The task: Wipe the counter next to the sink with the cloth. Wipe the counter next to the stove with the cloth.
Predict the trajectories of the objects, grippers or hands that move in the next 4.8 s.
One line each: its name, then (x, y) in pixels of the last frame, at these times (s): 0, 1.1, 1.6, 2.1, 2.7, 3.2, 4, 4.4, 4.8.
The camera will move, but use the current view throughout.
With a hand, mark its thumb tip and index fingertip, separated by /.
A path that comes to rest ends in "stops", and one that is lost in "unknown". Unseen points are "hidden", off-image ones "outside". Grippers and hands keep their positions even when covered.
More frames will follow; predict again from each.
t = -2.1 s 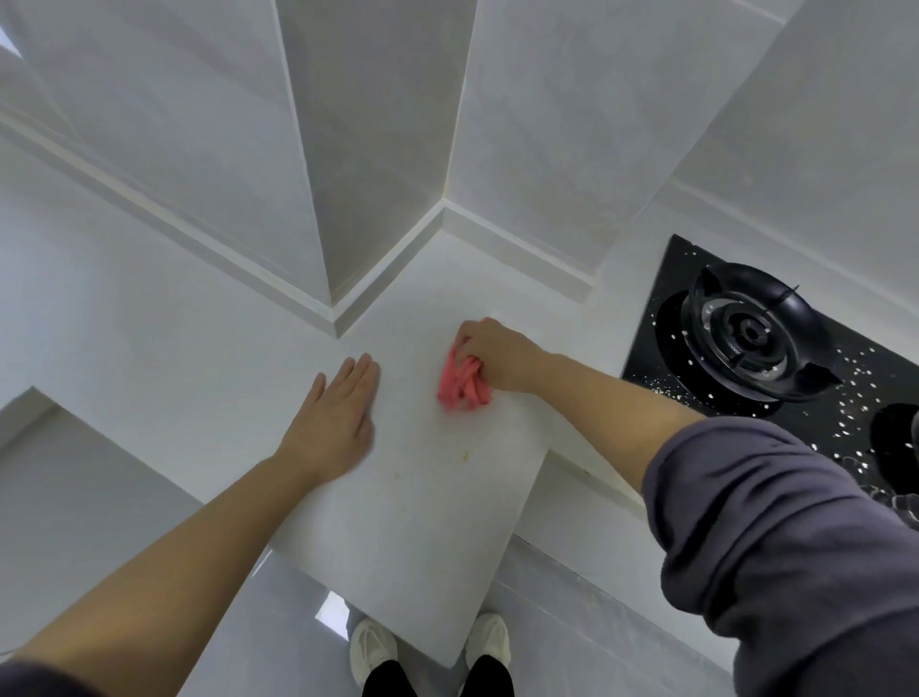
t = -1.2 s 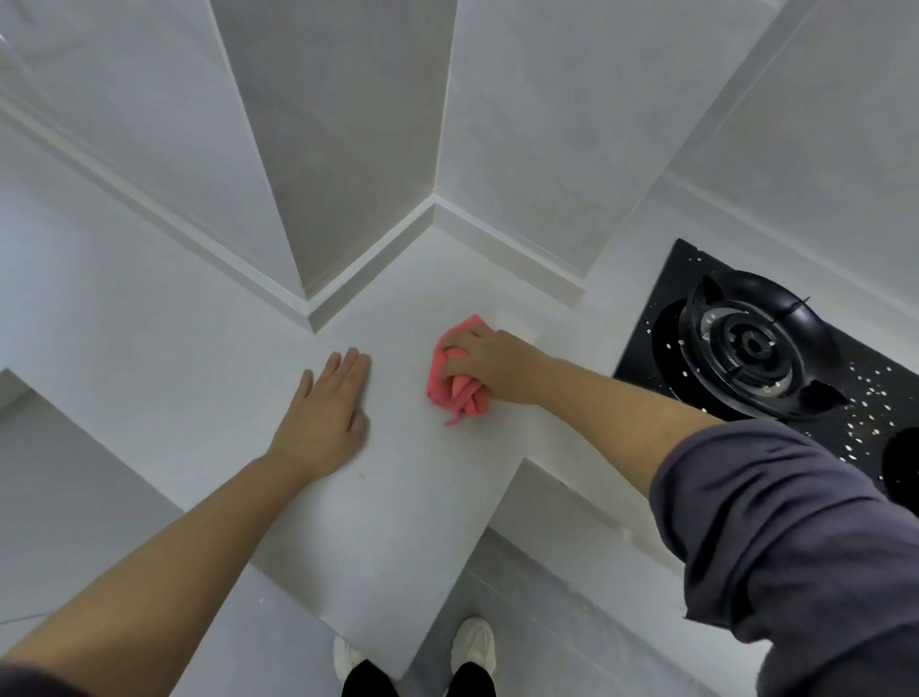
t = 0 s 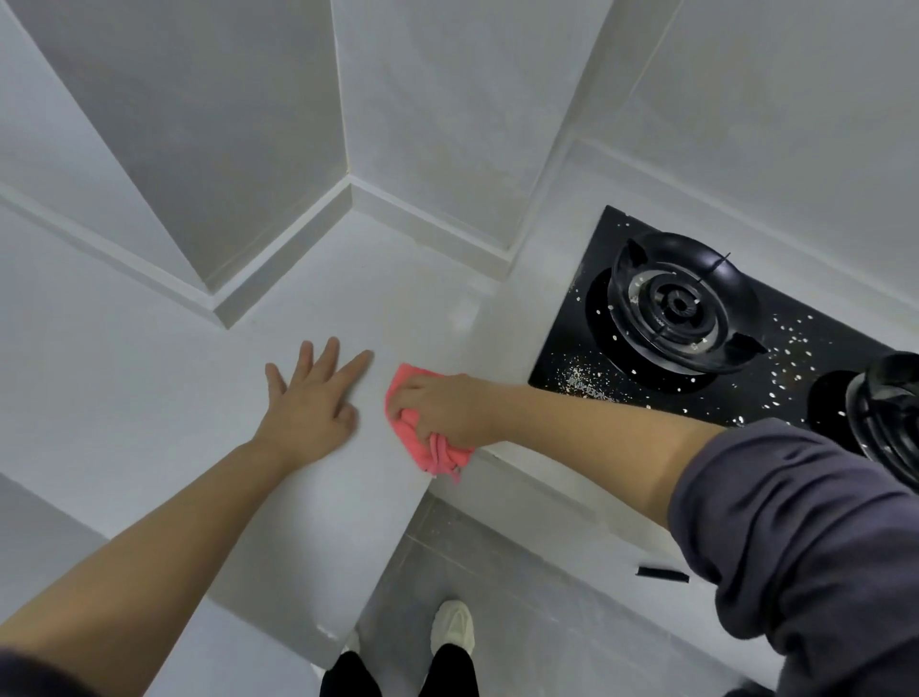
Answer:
pink cleaning cloth: (424, 423) (636, 483) (787, 566) outside outside outside outside outside outside
left hand: (344, 402)/(363, 346) (506, 436)/(513, 385) (680, 476)/(699, 423) (896, 583)/outside outside outside outside outside outside
right hand: (429, 421)/(420, 431) (656, 490)/(632, 494) (813, 571)/(769, 559) outside outside outside outside outside outside

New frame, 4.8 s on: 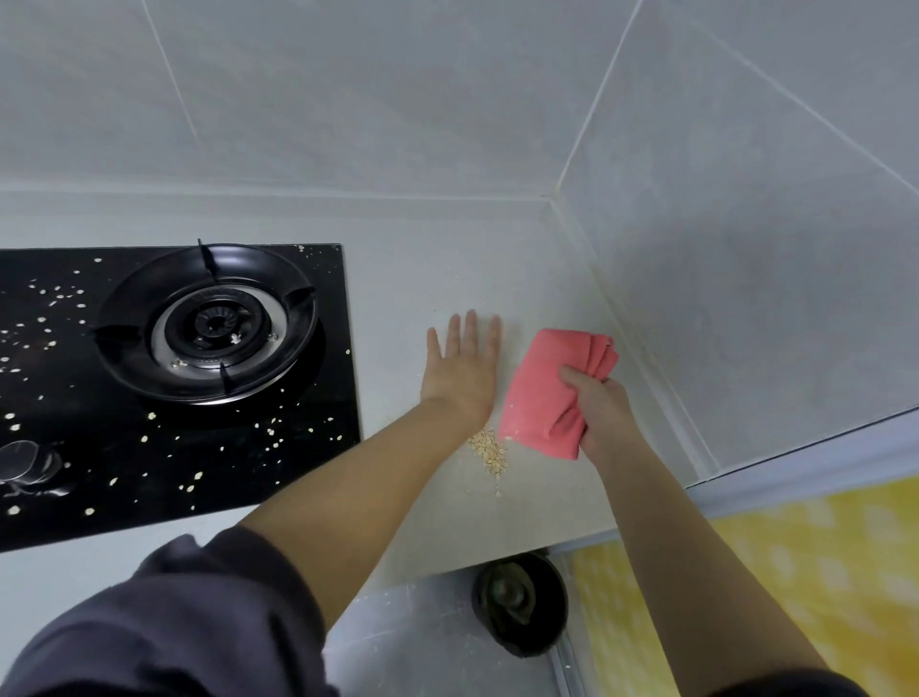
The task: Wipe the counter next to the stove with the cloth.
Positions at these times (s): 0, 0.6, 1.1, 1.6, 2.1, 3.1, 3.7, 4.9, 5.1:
pink cleaning cloth: (556, 389) (566, 352) (565, 353) (363, 351) outside outside outside outside outside
left hand: (468, 382)/(491, 316) (462, 390)/(505, 326) (445, 410)/(482, 373) (239, 439)/(280, 424) outside outside outside outside outside
right hand: (559, 370)/(560, 379) (567, 341)/(565, 337) (571, 341)/(567, 337) (360, 340)/(358, 325) outside outside outside outside outside

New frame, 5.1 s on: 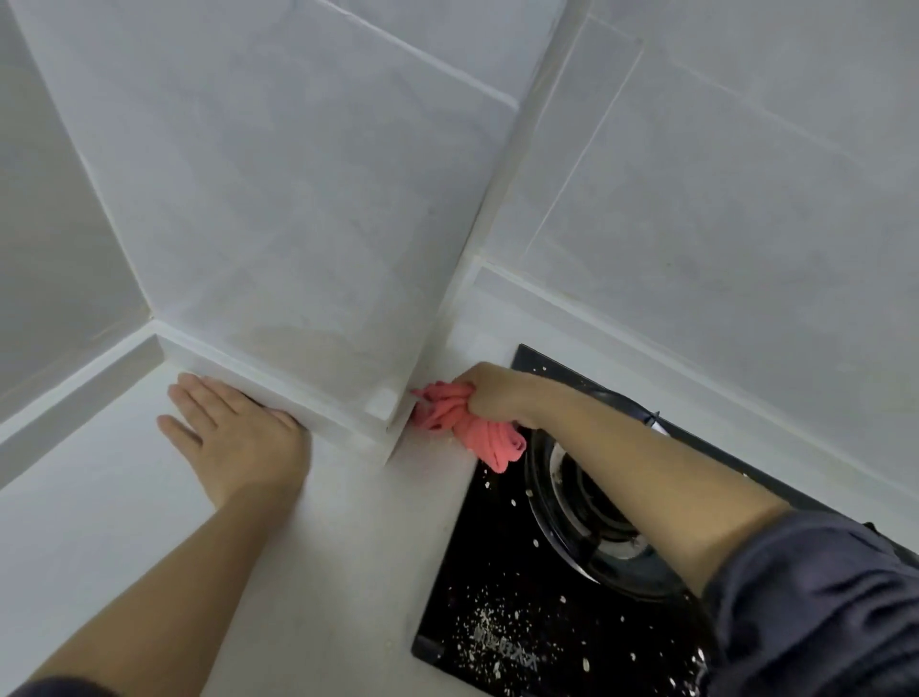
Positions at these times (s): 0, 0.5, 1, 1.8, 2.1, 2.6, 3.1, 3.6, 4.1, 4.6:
pink cleaning cloth: (465, 421) (473, 327) (447, 463) (425, 473) (457, 477) (496, 306) (441, 389) (382, 546) (443, 579) (456, 610)
left hand: (257, 412)/(195, 389) (258, 408)/(195, 387) (256, 415)/(193, 394) (255, 411)/(193, 388) (257, 413)/(196, 391) (256, 413)/(192, 390) (254, 410)/(195, 389) (276, 461)/(231, 411) (298, 512)/(332, 467) (405, 563)/(410, 569)
right hand: (470, 406)/(441, 408) (480, 323)/(473, 319) (450, 440)/(417, 449) (435, 445)/(407, 438) (466, 448)/(417, 443) (501, 301)/(482, 299) (454, 386)/(426, 378) (394, 543)/(369, 522) (451, 579)/(434, 533) (470, 578)/(454, 546)

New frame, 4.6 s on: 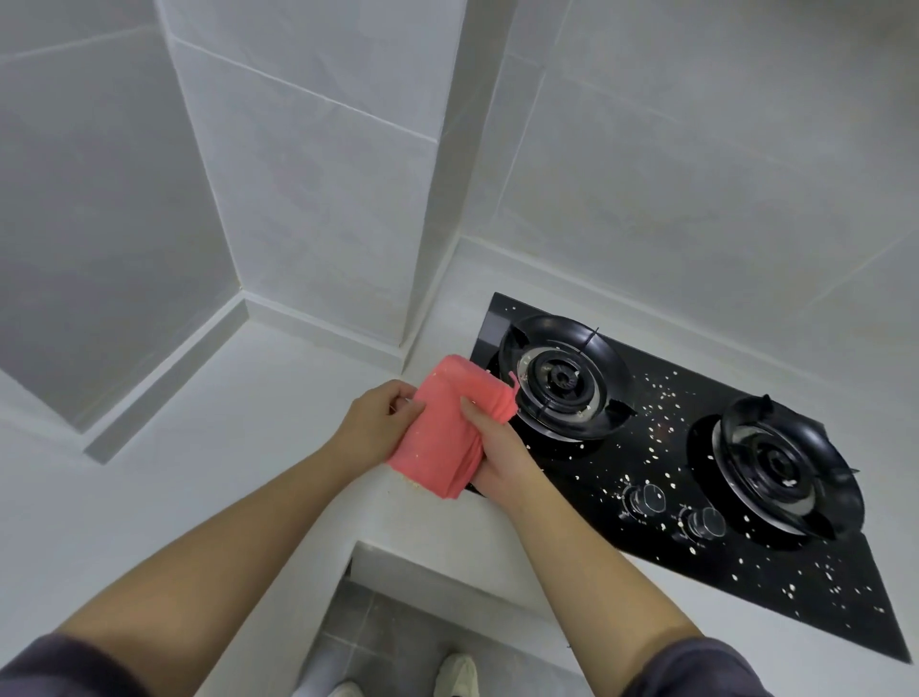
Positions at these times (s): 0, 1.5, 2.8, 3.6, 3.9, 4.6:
pink cleaning cloth: (451, 425) outside outside outside (845, 546) (536, 401)
left hand: (420, 399)/(423, 404) outside outside outside (817, 568)/(784, 568) (397, 428)/(395, 438)
right hand: (456, 402)/(449, 399) outside outside outside (840, 530)/(828, 519) (540, 396)/(534, 391)

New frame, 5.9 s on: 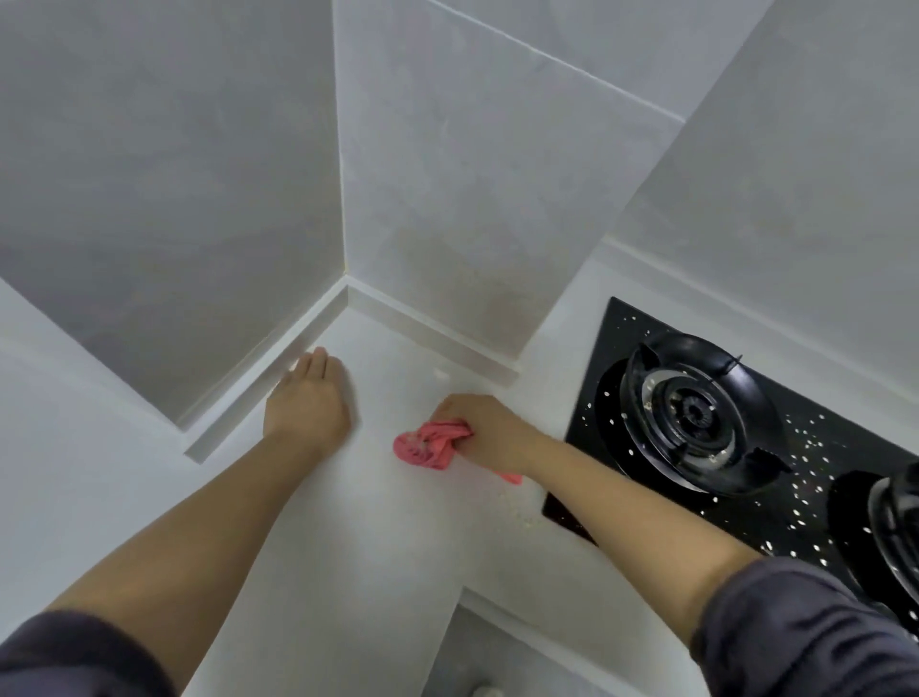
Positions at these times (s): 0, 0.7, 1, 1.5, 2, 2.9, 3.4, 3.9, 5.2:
pink cleaning cloth: (437, 446) (572, 314) (545, 367) (498, 434) (484, 476) (483, 489) (366, 418) (426, 427) (274, 465)
left hand: (330, 392)/(329, 356) (440, 376)/(417, 335) (441, 391)/(417, 359) (411, 421)/(395, 376) (402, 426)/(391, 380) (377, 455)/(378, 406) (265, 474)/(268, 411) (266, 451)/(273, 381) (185, 506)/(156, 463)
right hand: (454, 438)/(441, 434) (583, 318)/(563, 320) (554, 378)/(537, 369) (510, 456)/(495, 415) (492, 495)/(473, 453) (479, 511)/(454, 488) (356, 439)/(335, 427) (445, 438)/(409, 420) (274, 500)/(236, 497)

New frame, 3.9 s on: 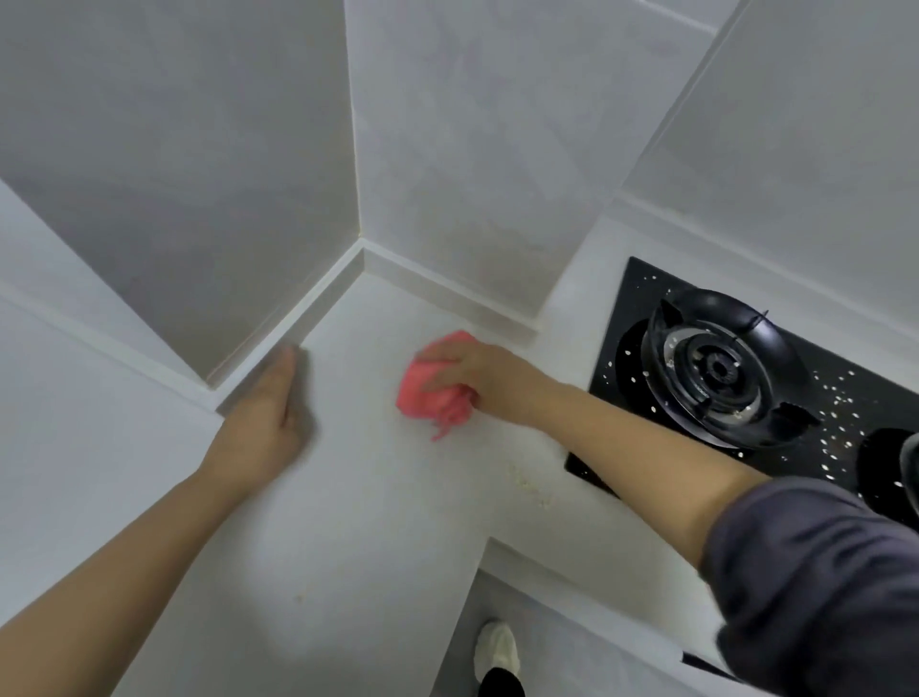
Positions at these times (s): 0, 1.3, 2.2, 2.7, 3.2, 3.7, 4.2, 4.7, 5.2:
pink cleaning cloth: (438, 382) (291, 423) (418, 477) (290, 607) (379, 529) (465, 495) (486, 455) (638, 562) outside
left hand: (283, 409)/(285, 341) (208, 463)/(177, 424) (212, 476)/(191, 431) (193, 488)/(171, 441) (234, 482)/(223, 440) (313, 484)/(311, 432) (401, 446)/(393, 401) (525, 452)/(518, 410) (819, 583)/(795, 561)
right hand: (458, 392)/(421, 376) (293, 456)/(256, 454) (425, 516)/(409, 511) (327, 646)/(285, 654) (397, 576)/(376, 571) (482, 532)/(450, 523) (484, 475)/(443, 455) (639, 596)/(621, 579) outside

